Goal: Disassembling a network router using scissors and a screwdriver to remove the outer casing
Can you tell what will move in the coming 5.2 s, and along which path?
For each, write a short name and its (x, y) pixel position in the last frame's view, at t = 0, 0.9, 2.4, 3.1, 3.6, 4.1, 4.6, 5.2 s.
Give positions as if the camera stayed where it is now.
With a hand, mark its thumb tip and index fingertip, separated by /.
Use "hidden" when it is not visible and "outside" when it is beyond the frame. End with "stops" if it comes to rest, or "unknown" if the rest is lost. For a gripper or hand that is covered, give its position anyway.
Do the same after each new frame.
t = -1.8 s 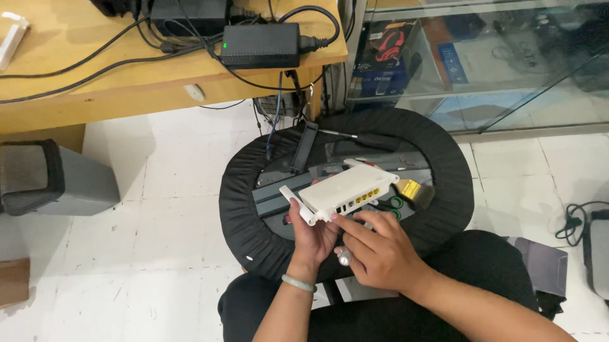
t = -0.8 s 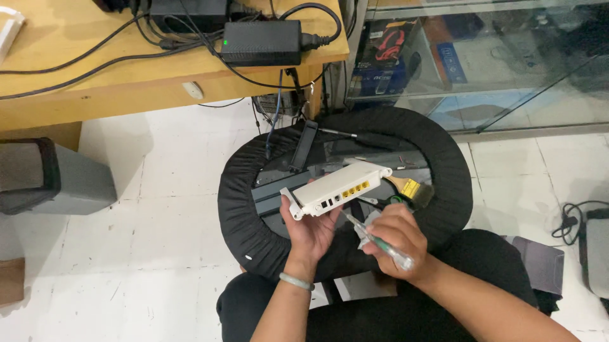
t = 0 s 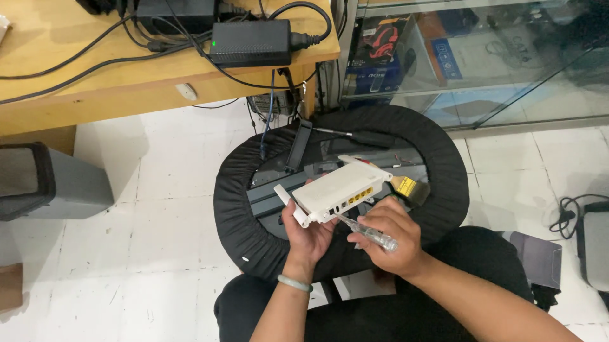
clear-handled screwdriver: (368, 233) (363, 239) (374, 230) (374, 227) (374, 223) (375, 218) (372, 224) (372, 222)
right hand: (348, 233)/(358, 221) (346, 231)/(351, 228) (345, 234)/(353, 224) (354, 224)/(356, 214) (357, 228)/(352, 215) (362, 222)/(354, 213) (357, 227)/(354, 213) (356, 226)/(354, 211)

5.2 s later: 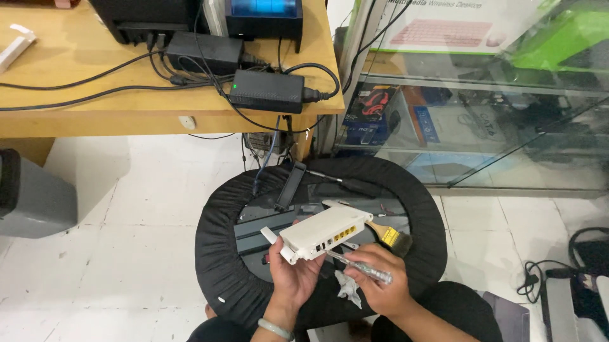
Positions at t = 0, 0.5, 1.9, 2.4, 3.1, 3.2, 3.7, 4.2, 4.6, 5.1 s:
white network router: (322, 232) (318, 224) (338, 266) (321, 262) (325, 261) (323, 261) (306, 247) stops
clear-handled screwdriver: (363, 268) (365, 272) (399, 206) (389, 276) (381, 276) (387, 270) (395, 289) (382, 277) (384, 271) (385, 271)
left hand: (280, 237)/(298, 223) (292, 253)/(302, 226) (317, 239)/(333, 243) (303, 235)/(332, 241) (305, 232)/(322, 240) (300, 232)/(317, 237) (280, 223)/(300, 228) stops
right hand: (347, 270)/(346, 255) (347, 272)/(345, 257) (395, 210)/(390, 196) (378, 276)/(372, 260) (361, 269)/(362, 259) (371, 265)/(366, 254) (383, 289)/(373, 278) (362, 276)/(360, 268) (367, 273)/(360, 263) (373, 269)/(363, 263)

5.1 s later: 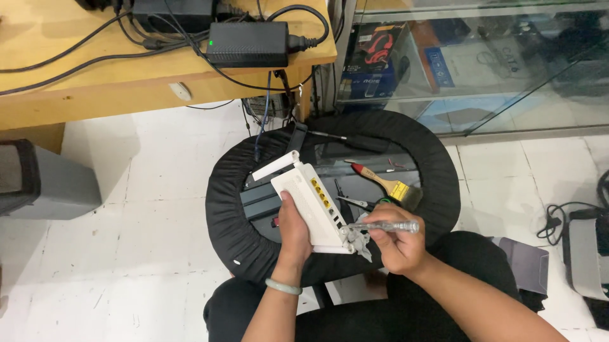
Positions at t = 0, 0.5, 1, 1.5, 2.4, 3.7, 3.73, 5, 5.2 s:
white network router: (311, 207) (311, 207) (320, 209) (327, 216) (326, 215) (321, 214) (321, 214) (330, 224) (329, 224)
clear-handled screwdriver: (384, 226) (380, 221) (395, 202) (403, 223) (388, 225) (396, 198) (396, 197) (392, 207) (390, 212)
left hand: (285, 187)/(305, 189) (284, 189)/(303, 191) (303, 195)/(313, 189) (307, 195)/(322, 188) (306, 194)/(320, 190) (299, 194)/(317, 188) (299, 194)/(317, 188) (311, 198)/(330, 204) (309, 200)/(329, 203)
right hand: (372, 225)/(362, 221) (361, 223)/(358, 214) (391, 205)/(378, 193) (393, 226)/(378, 220) (377, 227)/(370, 219) (400, 200)/(382, 197) (400, 200)/(383, 196) (393, 211)/(376, 203) (385, 217)/(374, 207)

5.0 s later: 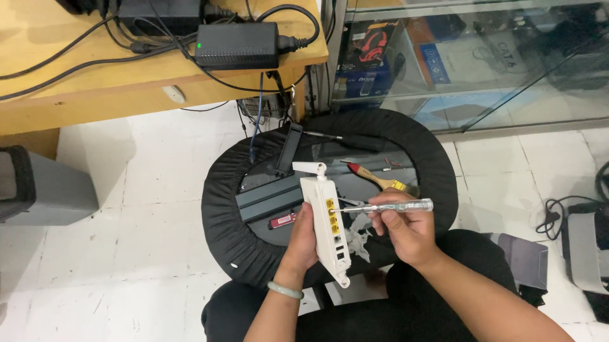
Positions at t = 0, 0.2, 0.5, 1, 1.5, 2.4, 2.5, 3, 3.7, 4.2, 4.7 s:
white network router: (326, 225) (325, 225) (326, 226) (321, 222) (325, 221) (327, 211) (327, 210) (328, 212) stops
clear-handled screwdriver: (387, 207) (385, 213) (375, 251) (404, 232) (386, 243) (370, 204) (369, 210) (376, 206) (369, 206) (368, 216) (364, 208)
left hand: (307, 199)/(326, 204) (305, 201)/(325, 203) (306, 205)/(328, 202) (300, 202)/(326, 205) (303, 203)/(321, 196) (312, 194)/(318, 190) (313, 193)/(319, 190) (315, 196)/(318, 192) (316, 197)/(327, 193) stops
right hand: (388, 211)/(371, 203) (380, 218)/(369, 208) (357, 251)/(356, 234) (386, 236)/(377, 228) (373, 250)/(368, 233) (347, 205)/(365, 207) (344, 216)/(348, 198) (349, 204)/(377, 211) (352, 220)/(364, 201) (354, 225)/(366, 213) (356, 216)/(356, 206)

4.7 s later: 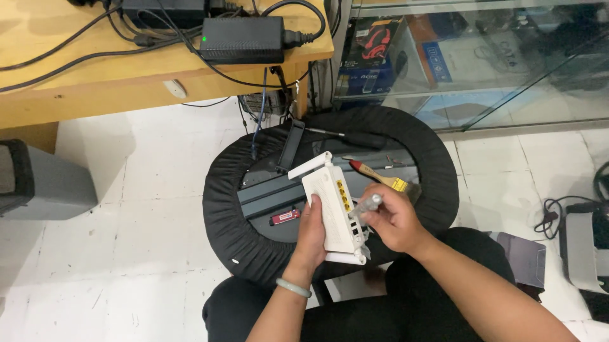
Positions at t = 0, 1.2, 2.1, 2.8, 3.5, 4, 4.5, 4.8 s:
white network router: (333, 210) (334, 210) (334, 211) (320, 205) (318, 207) (322, 208) stops
clear-handled screwdriver: (366, 205) (373, 213) (368, 209) (326, 202) (323, 198) (331, 200) (325, 210) (340, 207)
left hand: (315, 194)/(327, 190) (317, 195)/(327, 190) (317, 195)/(329, 192) (304, 184)/(332, 185) (301, 182)/(330, 185) (303, 184)/(331, 189) (303, 195)/(334, 184) (304, 194)/(328, 184)
right hand: (359, 213)/(359, 202) (354, 225)/(363, 204) (359, 217)/(358, 206) (328, 209)/(312, 194) (329, 218)/(320, 185) (321, 221)/(328, 197) (330, 218)/(313, 203) (337, 229)/(326, 202)

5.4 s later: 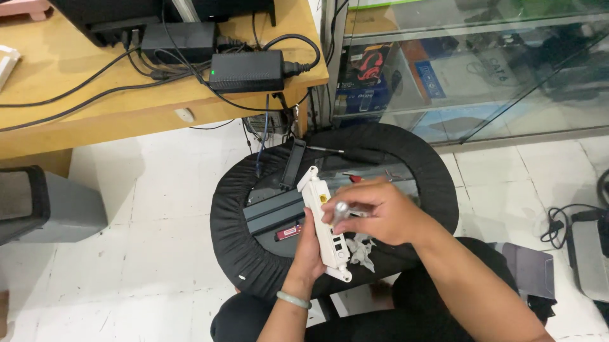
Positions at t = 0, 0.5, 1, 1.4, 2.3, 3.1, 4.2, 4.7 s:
clear-handled screwdriver: (340, 212) (346, 197) (346, 213) (338, 221) (338, 214) (343, 210) (332, 222) (347, 224)
left hand: (309, 202)/(334, 204) (307, 201)/(331, 203) (304, 205)/(323, 199) (308, 206)/(323, 200) (306, 206)/(321, 201) (310, 205)/(325, 201) (311, 208)/(327, 203) (311, 207)/(330, 203)
right hand: (331, 234)/(320, 215) (338, 210)/(334, 187) (339, 221)/(326, 206) (337, 223)/(322, 216) (337, 216)/(319, 212) (328, 232)/(330, 216) (330, 232)/(318, 219) (340, 233)/(331, 221)

